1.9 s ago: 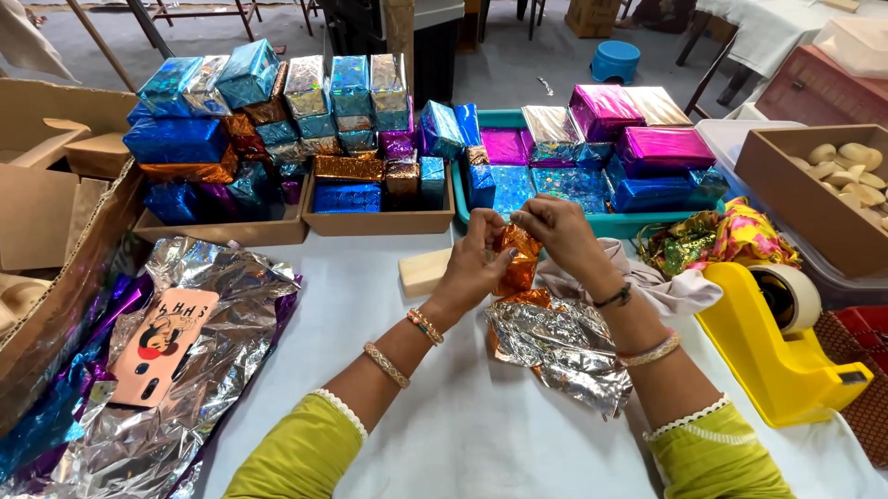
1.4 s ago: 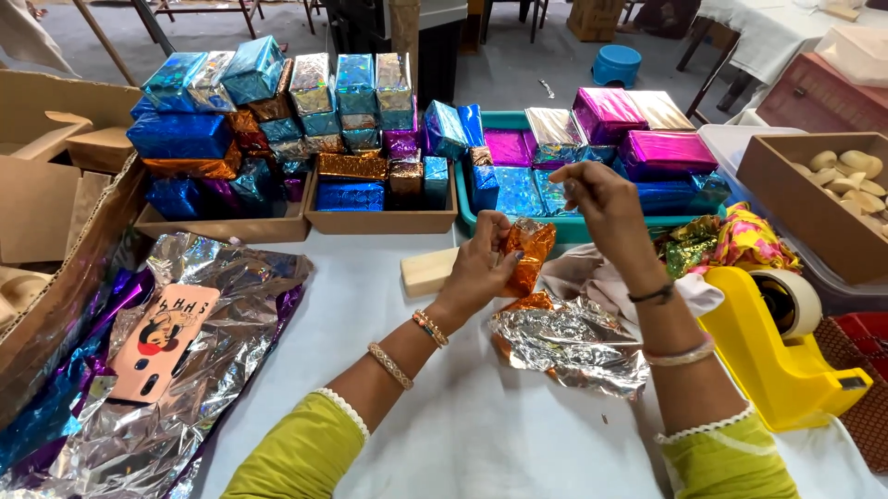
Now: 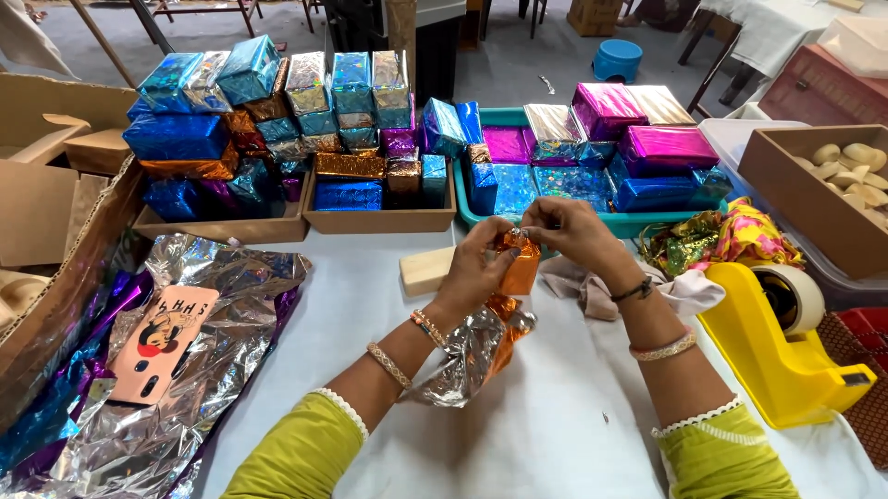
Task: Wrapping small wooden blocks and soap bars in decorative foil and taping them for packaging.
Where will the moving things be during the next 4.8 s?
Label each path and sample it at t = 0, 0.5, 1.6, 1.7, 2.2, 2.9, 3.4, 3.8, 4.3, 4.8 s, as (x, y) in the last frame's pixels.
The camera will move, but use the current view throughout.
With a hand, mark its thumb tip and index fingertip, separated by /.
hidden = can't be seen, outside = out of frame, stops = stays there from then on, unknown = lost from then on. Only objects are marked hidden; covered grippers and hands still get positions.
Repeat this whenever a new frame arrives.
left hand: (517, 251)/(512, 232) (515, 250)/(497, 233) (516, 249)/(511, 243) (516, 248)/(511, 242) (517, 249)/(507, 227) (510, 253)/(524, 238) (516, 249)/(511, 225) (514, 245)/(511, 235) (514, 237)/(511, 236) (512, 233)/(508, 236)

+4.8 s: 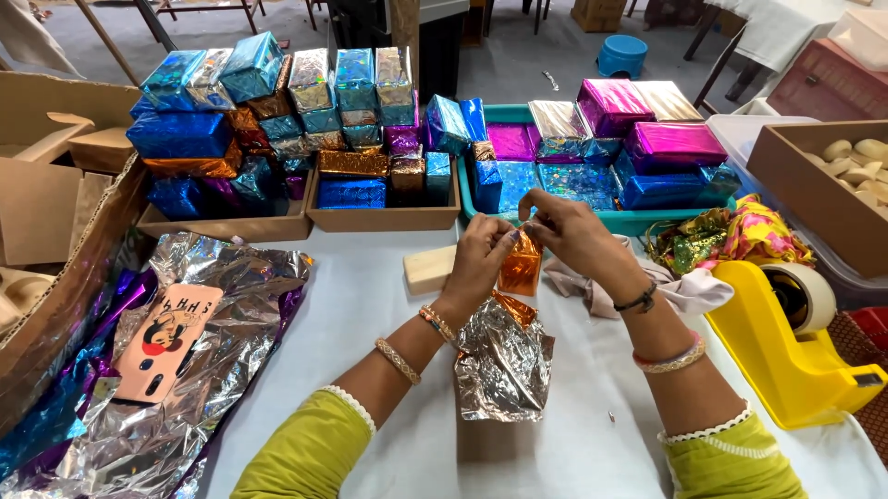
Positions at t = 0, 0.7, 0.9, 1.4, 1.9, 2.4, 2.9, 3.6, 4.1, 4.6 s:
silver and orange foil sheet: (504, 358) (504, 358) (504, 358) (504, 358) (504, 358) (594, 370) (492, 357) stops
left hand: (516, 232)/(512, 235) (511, 234)/(509, 235) (513, 235)/(511, 237) (515, 237)/(512, 234) (522, 248)/(520, 225) (550, 347)/(579, 341) (521, 276)/(517, 268) (529, 280)/(523, 234) (529, 287)/(525, 236) (520, 287)/(521, 236)
right hand: (525, 227)/(528, 219) (522, 243)/(527, 227) (522, 243)/(529, 231) (527, 241)/(535, 236) (528, 235)/(534, 229) (529, 236)/(528, 226) (528, 235)/(526, 225) (532, 234)/(529, 229) (632, 248)/(638, 226) (887, 364)/(878, 356)

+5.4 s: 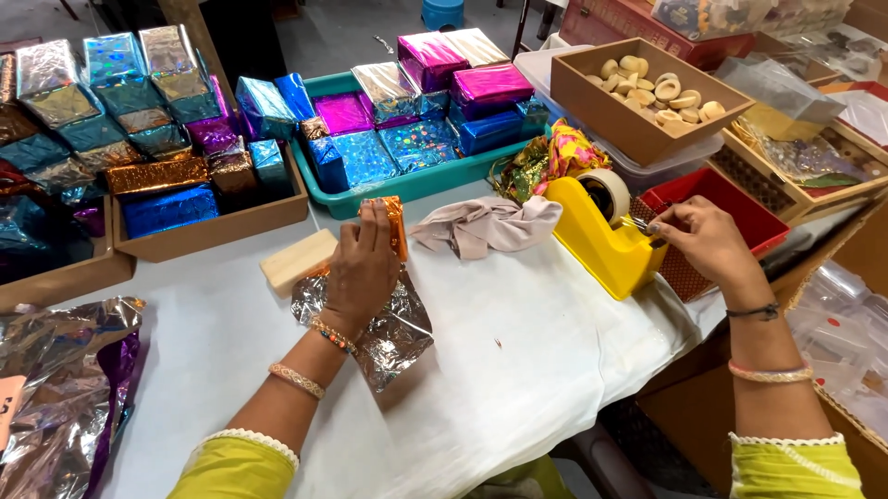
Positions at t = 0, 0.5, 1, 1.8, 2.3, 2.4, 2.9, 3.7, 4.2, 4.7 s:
strip of clear tape: (638, 223) (648, 219) (657, 233) hidden hidden hidden (375, 195) hidden hidden hidden
right hand: (656, 228)/(657, 225) (666, 220)/(678, 207) (673, 240)/(684, 234) (666, 276)/(666, 275) (522, 196)/(523, 193) (470, 178)/(474, 177) (381, 190)/(390, 185) (388, 195)/(387, 192) (402, 176)/(394, 185) (392, 188)/(386, 193)

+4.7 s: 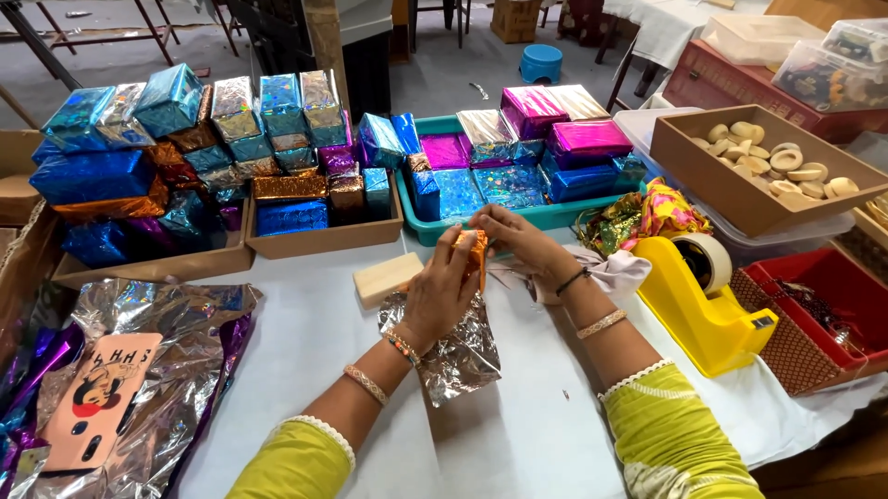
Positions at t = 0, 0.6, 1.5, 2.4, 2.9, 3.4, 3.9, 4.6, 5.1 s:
small orange foil-wrapped block: (473, 256) (359, 185) hidden (221, 220) stops
silver and orange foil sheet: (451, 347) (439, 344) (455, 355) (429, 264) (433, 234) (447, 242) (435, 264) (433, 253) (429, 278)
left hand: (477, 270)/(472, 232) (366, 188)/(346, 166) (255, 193)/(236, 182) (383, 224)/(381, 212) (380, 210)/(374, 204) (403, 227)/(388, 194) (402, 223)/(402, 217) (379, 210)/(358, 200) (399, 240)/(395, 237)
right hand: (481, 224)/(473, 227) (456, 302)/(461, 286) (454, 320)/(446, 294) (449, 265)/(457, 229) (474, 222)/(470, 221) (480, 216)/(480, 232) (457, 245)/(458, 246) (481, 215)/(480, 238) (460, 233)/(459, 233)

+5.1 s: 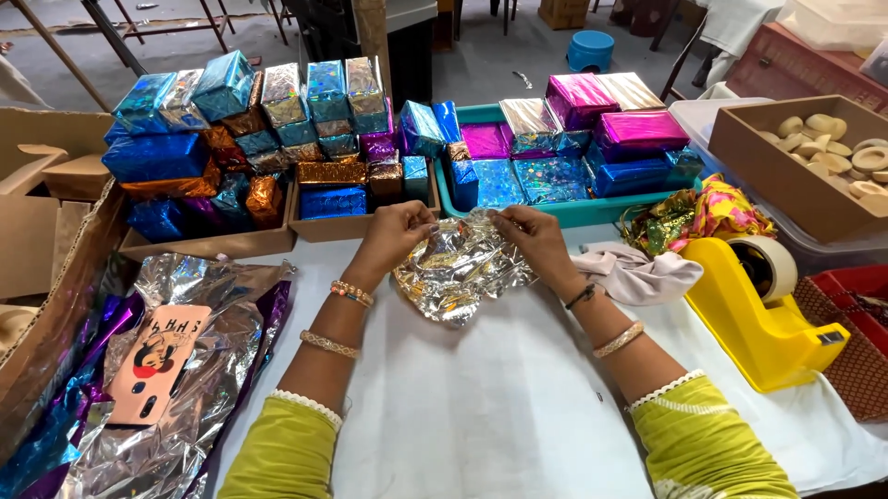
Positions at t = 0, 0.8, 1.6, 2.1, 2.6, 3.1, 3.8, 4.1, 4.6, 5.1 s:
silver and orange foil sheet: (462, 265) (454, 273) (457, 256) (464, 255) (495, 238) (499, 235) (464, 226) (462, 224) (460, 221) (467, 209)
left hand: (433, 226)/(430, 223) (448, 243)/(447, 239) (423, 233)/(420, 236) (420, 222)/(412, 212) (490, 294)/(487, 275) (469, 230)/(464, 225) (443, 198)/(439, 203) (436, 194)/(433, 197) (416, 188)/(411, 189) (400, 171)/(395, 185)
right hand: (495, 221)/(494, 221) (476, 235)/(480, 233) (501, 213)/(509, 226) (507, 219)/(517, 224) (534, 205)/(542, 200) (537, 192)/(535, 187) (490, 220)/(501, 229) (491, 218)/(501, 228) (511, 208)/(509, 206) (542, 185)/(533, 191)

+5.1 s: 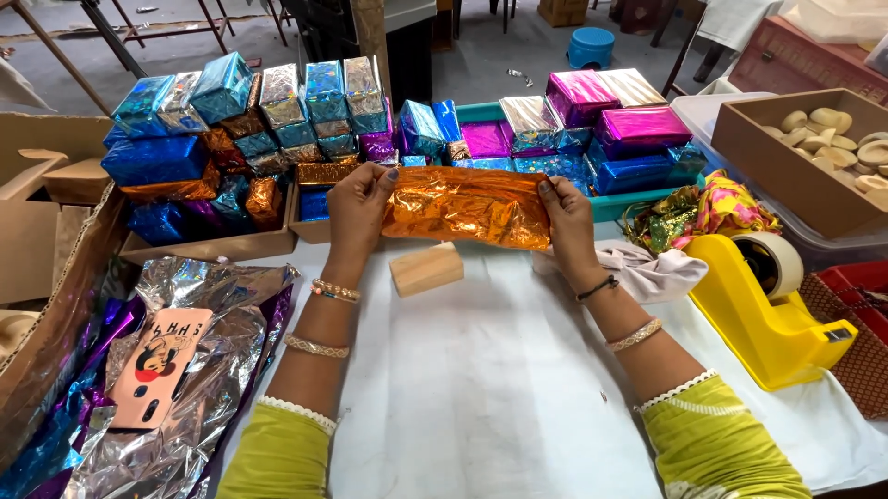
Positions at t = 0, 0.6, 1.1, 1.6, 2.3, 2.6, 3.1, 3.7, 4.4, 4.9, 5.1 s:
silver and orange foil sheet: (466, 208) (444, 275) (461, 287) (460, 288) (459, 291) (450, 289) (441, 291) (447, 296) (449, 294) (461, 302) (461, 302)
plain wooden block: (426, 269) hidden hidden hidden hidden hidden hidden (395, 259) (381, 221) (449, 262) (454, 274)
left hand: (398, 172)/(394, 186) (427, 269)/(430, 283) (466, 325)/(468, 303) (469, 342)/(467, 318) (473, 349)/(464, 326) (466, 326)/(467, 315) (379, 244)/(397, 218) (396, 269)/(416, 254) (375, 249)/(374, 214) (441, 288)/(441, 249) (441, 297)/(449, 257)
right hand: (541, 183)/(532, 189) (523, 266)/(514, 269) (508, 254)/(511, 253) (490, 236)/(500, 243) (456, 260)/(471, 262) (452, 296)/(452, 272) (448, 332)/(431, 288) (451, 331)/(438, 292) (450, 332)/(425, 291) (482, 282)/(465, 268) (488, 271)/(467, 255)

